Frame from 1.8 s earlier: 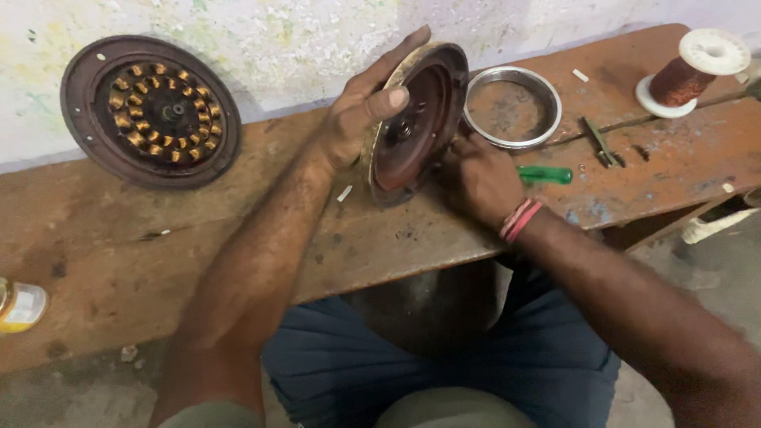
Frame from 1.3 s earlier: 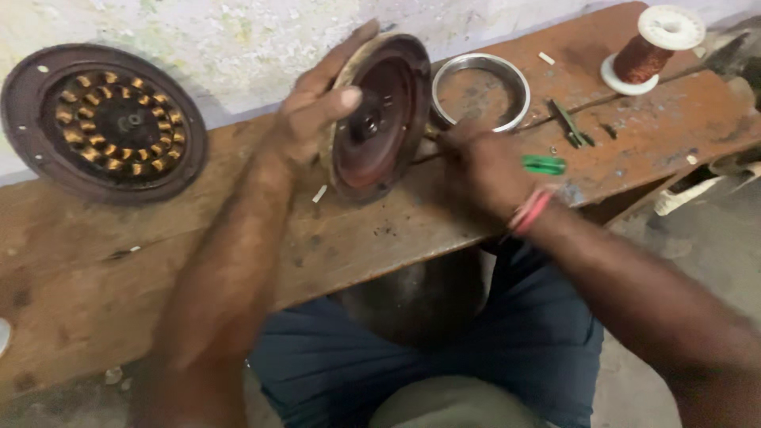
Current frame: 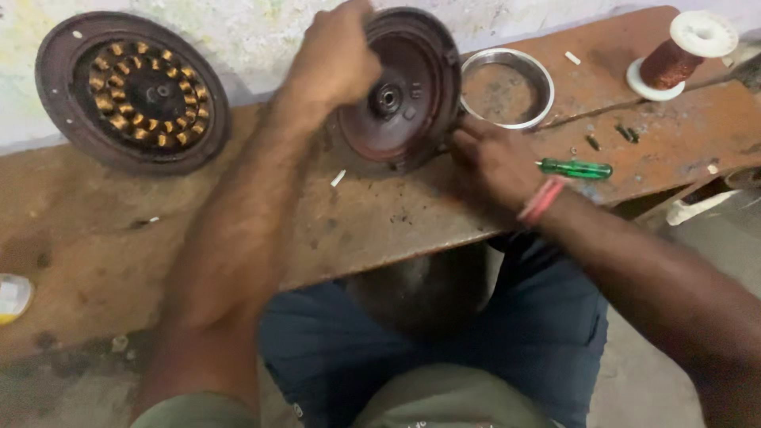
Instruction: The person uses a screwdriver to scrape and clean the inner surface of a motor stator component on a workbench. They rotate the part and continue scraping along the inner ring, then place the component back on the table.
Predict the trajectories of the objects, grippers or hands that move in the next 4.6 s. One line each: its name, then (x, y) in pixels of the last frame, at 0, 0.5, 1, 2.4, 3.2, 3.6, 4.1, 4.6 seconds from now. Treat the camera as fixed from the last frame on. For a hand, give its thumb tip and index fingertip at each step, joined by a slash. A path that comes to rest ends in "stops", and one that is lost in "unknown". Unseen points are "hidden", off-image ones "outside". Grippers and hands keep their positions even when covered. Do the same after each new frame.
dark maroon round motor cover: (395, 92) (405, 85) (411, 83) (413, 84) (411, 89) stops
left hand: (364, 55)/(367, 21) (387, 50)/(388, 23) (391, 47)/(392, 16) (400, 53)/(402, 26) (400, 52)/(405, 24) (403, 61)/(402, 28) (399, 54)/(399, 30) (401, 64)/(399, 35)
right hand: (465, 150)/(458, 139) (428, 168)/(427, 164) (426, 175)/(419, 160) (441, 155)/(431, 143) (470, 132)/(473, 131) (449, 131)/(446, 126) (467, 133)/(467, 126) (465, 121)/(458, 113)

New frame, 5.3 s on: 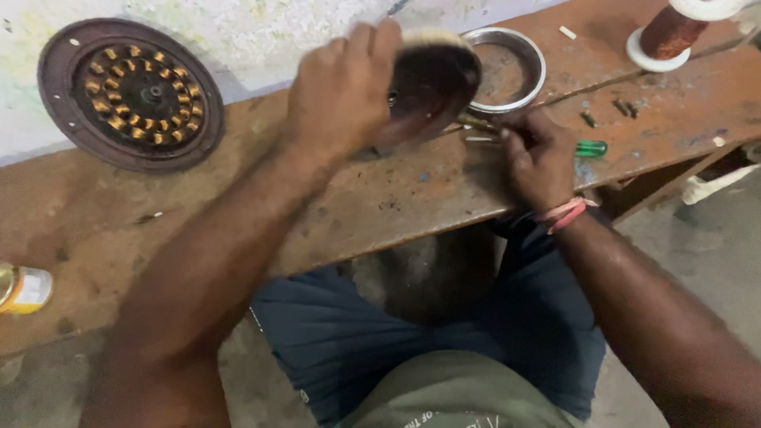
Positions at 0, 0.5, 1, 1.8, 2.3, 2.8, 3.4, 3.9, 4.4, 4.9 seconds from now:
dark maroon round motor cover: (419, 90) (410, 106) (383, 117) (371, 133) stops
flat scraper strip: hidden hidden (508, 126) (458, 129) (421, 135) (410, 107) (431, 103) (428, 103) (439, 112) hidden
left hand: (375, 55)/(379, 35) (387, 93)/(384, 82) (340, 102)/(321, 90) (423, 136)/(414, 102) (423, 146)/(415, 141) (413, 105)/(411, 106) (433, 99)/(427, 112) (435, 116)/(431, 114) (451, 162)/(444, 134) (358, 91)/(339, 63)
right hand: (507, 139)/(503, 129) (509, 136)/(511, 132) (517, 128)/(522, 115) (464, 141)/(458, 121) (437, 164)/(433, 153) (452, 118)/(450, 114) (442, 130)/(440, 114) (442, 134)/(440, 117) (451, 122)/(453, 117) (429, 97)/(429, 84)

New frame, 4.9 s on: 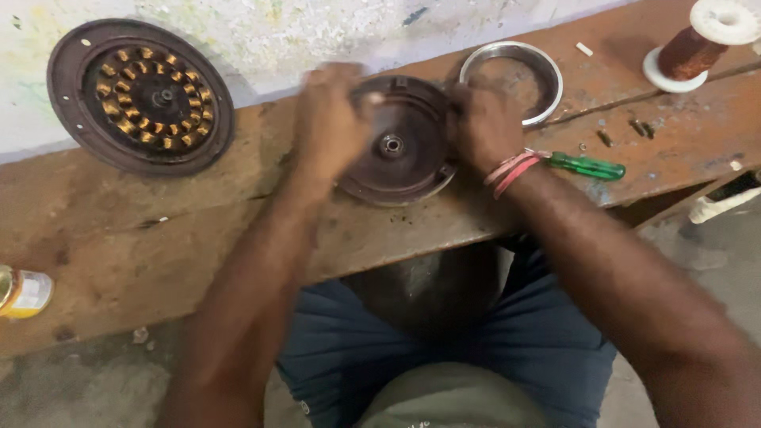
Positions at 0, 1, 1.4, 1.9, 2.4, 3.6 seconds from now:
dark maroon round motor cover: (394, 140) (407, 146) (411, 149) (407, 150) (409, 146) (412, 146)
left hand: (382, 100)/(363, 71) (376, 120)/(367, 98) (373, 123)/(369, 97) (372, 123)/(368, 103) (370, 128)/(365, 113) (367, 131)/(361, 108)
right hand: (450, 110)/(452, 97) (453, 99)/(453, 97) (454, 93)/(454, 91) (447, 96)/(448, 91) (432, 88)/(431, 81) (428, 81)/(427, 78)

